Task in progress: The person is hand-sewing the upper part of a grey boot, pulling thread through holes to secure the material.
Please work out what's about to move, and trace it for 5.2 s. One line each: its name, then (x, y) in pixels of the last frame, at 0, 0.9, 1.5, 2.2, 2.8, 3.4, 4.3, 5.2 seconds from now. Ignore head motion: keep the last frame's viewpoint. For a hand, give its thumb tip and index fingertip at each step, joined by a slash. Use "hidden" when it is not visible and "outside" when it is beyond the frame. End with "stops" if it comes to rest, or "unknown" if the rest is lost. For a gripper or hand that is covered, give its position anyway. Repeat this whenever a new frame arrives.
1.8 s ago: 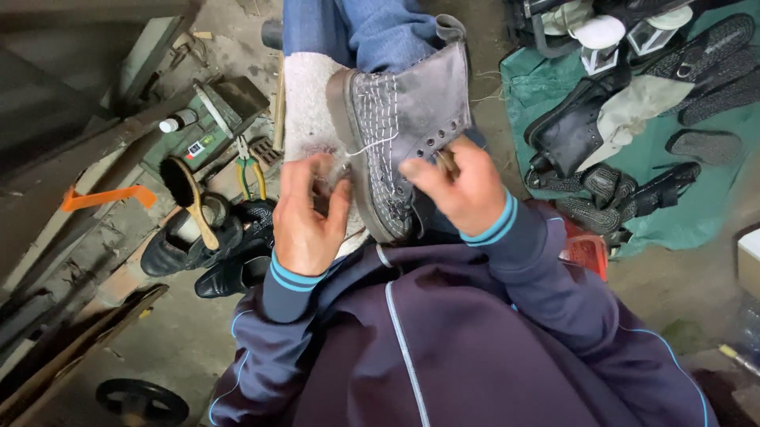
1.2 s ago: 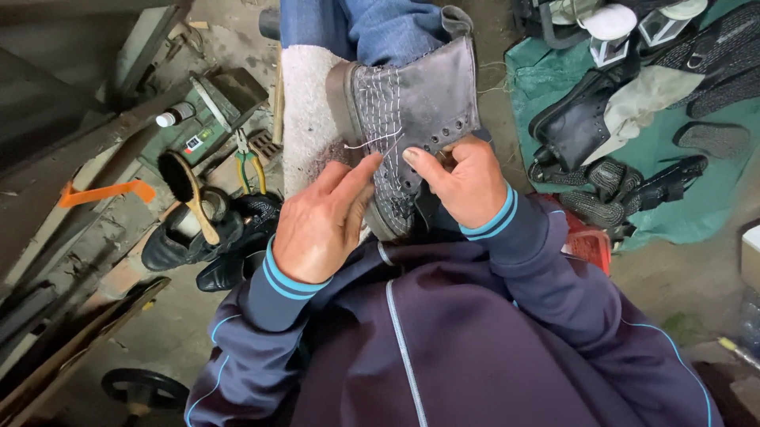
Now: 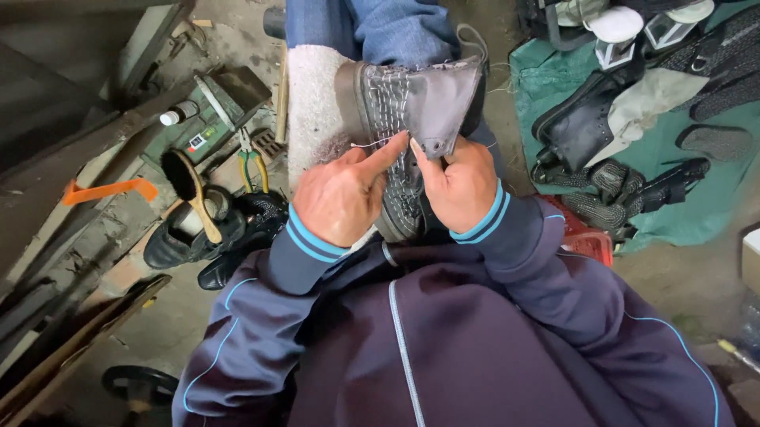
grey leather boot: (407, 119) (407, 125) (413, 125) (393, 134) (375, 140) (378, 131) (392, 103) (389, 100)
stitching awl: (375, 157) (373, 147) (381, 142) (360, 136) (345, 132) (335, 139) (313, 150) (349, 166)
white sewing thread: (374, 142) (466, 141) (446, 162) hidden hidden hidden (456, 130) (369, 126)
left hand: (372, 173)/(408, 137) (371, 152)/(377, 148) (367, 150)/(381, 144) (363, 133)/(374, 132) (369, 132)/(335, 152) (348, 158)/(347, 146) (322, 159)/(327, 153) (376, 158)/(368, 168)
right hand: (419, 136)/(426, 154) (516, 120)/(525, 132) (459, 174)/(453, 169) (406, 128)/(400, 122) (399, 134)/(389, 109) (373, 103)/(402, 94) (501, 145)/(508, 126) (382, 87)/(397, 109)

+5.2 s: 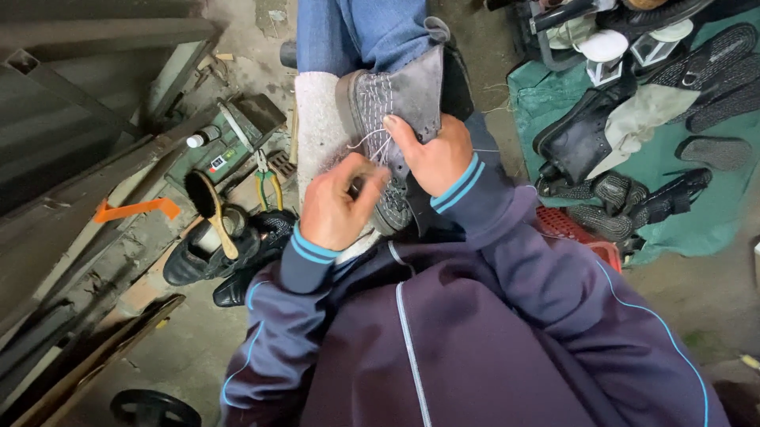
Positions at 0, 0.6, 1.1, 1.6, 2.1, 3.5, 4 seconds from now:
stitching awl: (360, 180) (344, 150) (355, 167) (349, 185) (349, 185) (329, 167) (330, 80)
white sewing thread: (378, 145) (368, 131) (450, 170) (385, 147) (444, 166) (381, 151) (381, 151)
left hand: (384, 172)/(377, 182) (356, 142)/(350, 136) (372, 153)/(369, 152) (371, 168)/(366, 176) (375, 170)/(364, 185) (356, 145)/(354, 158) (351, 78)/(353, 80)
right hand: (388, 111)/(401, 130) (418, 147)/(430, 162) (489, 189)/(489, 190) (425, 158)/(427, 164) (451, 190)/(465, 207) (404, 146)/(409, 167) (405, 91)/(396, 86)

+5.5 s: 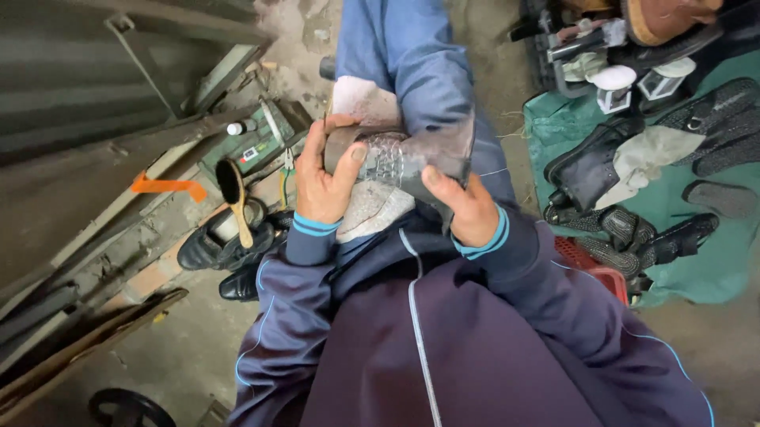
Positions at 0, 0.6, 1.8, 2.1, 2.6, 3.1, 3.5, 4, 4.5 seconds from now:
grey leather boot: (400, 158) (389, 136) (424, 112) (425, 113) (428, 115) (428, 114) (425, 113) (429, 110) (431, 118)
stitching awl: hidden hidden (365, 146) (382, 150) (396, 144) (400, 143) (401, 141) (399, 137) (396, 132)
white sewing thread: (413, 121) (413, 121) (413, 121) (413, 121) (413, 121) (413, 121) (413, 121) (413, 121) (446, 156)
left hand: (363, 144)/(350, 118) (338, 106)/(334, 103) (369, 152)/(373, 131) (379, 165)/(389, 139) (381, 161)/(406, 138) (383, 161)/(412, 134) (384, 150)/(415, 130) (390, 143)/(412, 130) (386, 134)/(393, 134)
right hand: (437, 167)/(427, 152) (400, 190)/(416, 151) (430, 132)/(430, 141) (435, 140)/(438, 163) (434, 141)/(441, 163) (431, 138)/(446, 167) (431, 136)/(441, 162) (422, 136)/(431, 138) (459, 141)/(463, 132)

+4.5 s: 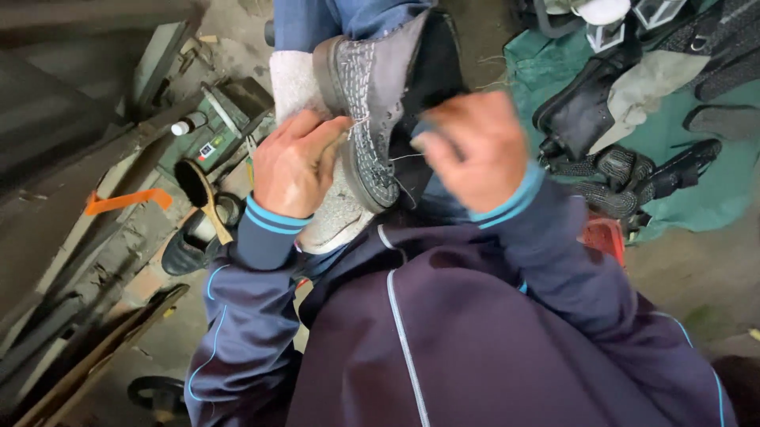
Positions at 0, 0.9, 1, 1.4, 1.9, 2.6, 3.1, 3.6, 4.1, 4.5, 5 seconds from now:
stitching awl: (349, 127) (346, 126) (347, 127) (351, 129) (353, 128) (352, 131) (349, 140) (342, 148) (283, 216) (299, 182) (337, 134)
white sewing thread: (406, 157) (399, 131) (403, 139) (414, 139) (408, 125) (396, 134) (397, 140) (357, 133) (333, 152) (442, 125) (358, 126)
left hand: (337, 132)/(347, 128) (335, 132)/(344, 133) (332, 132)/(346, 131) (355, 131)/(348, 139) (360, 128)/(352, 135) (358, 128)/(345, 146) (359, 133)/(334, 164) (332, 170)/(332, 166) (283, 234)/(280, 234) (316, 177)/(318, 179) (358, 124)/(353, 111)
right hand: (423, 129)/(427, 116) (410, 127)/(409, 130) (415, 139)/(414, 138) (440, 142)/(431, 137) (417, 122)/(409, 117) (400, 130)/(396, 131) (398, 132)/(395, 129) (367, 130)/(385, 127) (369, 132)/(390, 84) (505, 120)/(502, 122) (375, 138)/(397, 135)

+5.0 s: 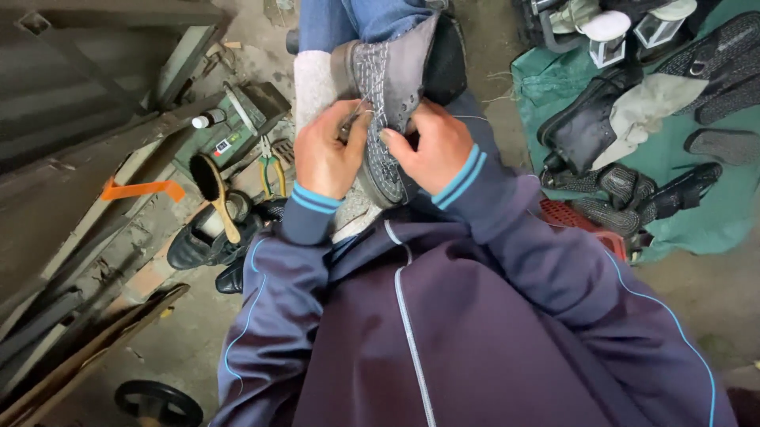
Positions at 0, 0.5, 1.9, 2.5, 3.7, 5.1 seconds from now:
stitching awl: (348, 123) (354, 161) (347, 152) (347, 157) (348, 171) (355, 145)
white sewing thread: (369, 111) (374, 128) (375, 128) (412, 134) (352, 145) (395, 136)
left hand: (369, 114)/(364, 102) (372, 148)/(354, 178) (373, 143)/(372, 149) (370, 145)/(368, 145) (365, 162)/(363, 168) (371, 124)/(365, 114)
right hand: (384, 130)/(405, 129) (388, 120)/(407, 127) (406, 79)/(414, 100) (460, 134)/(452, 126) (409, 119)/(409, 123) (420, 120)/(416, 119)

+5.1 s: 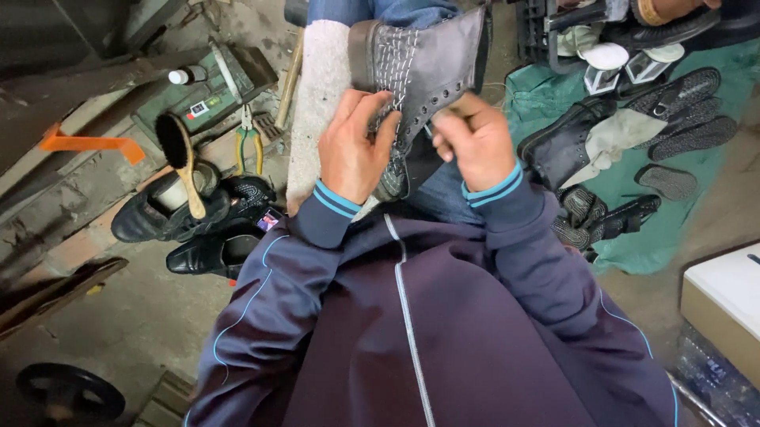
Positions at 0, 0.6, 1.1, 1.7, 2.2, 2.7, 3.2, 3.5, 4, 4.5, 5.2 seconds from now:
stitching awl: (373, 130) (367, 114) (376, 127) (378, 123) hidden hidden hidden (385, 110) (390, 107) (391, 107) (380, 112)
white sewing thread: (429, 128) (397, 115) (397, 115) (397, 115) (422, 110) (449, 104) (478, 97) (437, 115) (447, 110) (438, 117) (438, 124)
left hand: (394, 112)/(389, 100) (369, 126)/(376, 105) (366, 145)/(382, 120) (357, 149)/(386, 115) (373, 133)/(402, 103) (378, 131)/(404, 104) (362, 106)/(389, 98) (371, 114)/(385, 101) (394, 104)/(375, 117) (390, 109)/(382, 116) (396, 108)/(369, 126)
right hand: (438, 116)/(435, 115) (413, 104)/(422, 150) (410, 109)/(422, 151) (408, 111)/(421, 155) (413, 105)/(422, 157) (418, 112)/(419, 151) (473, 115)/(472, 110) (431, 117)/(432, 115) (454, 110)/(448, 109) (436, 109)/(427, 108) (429, 117)/(425, 110)

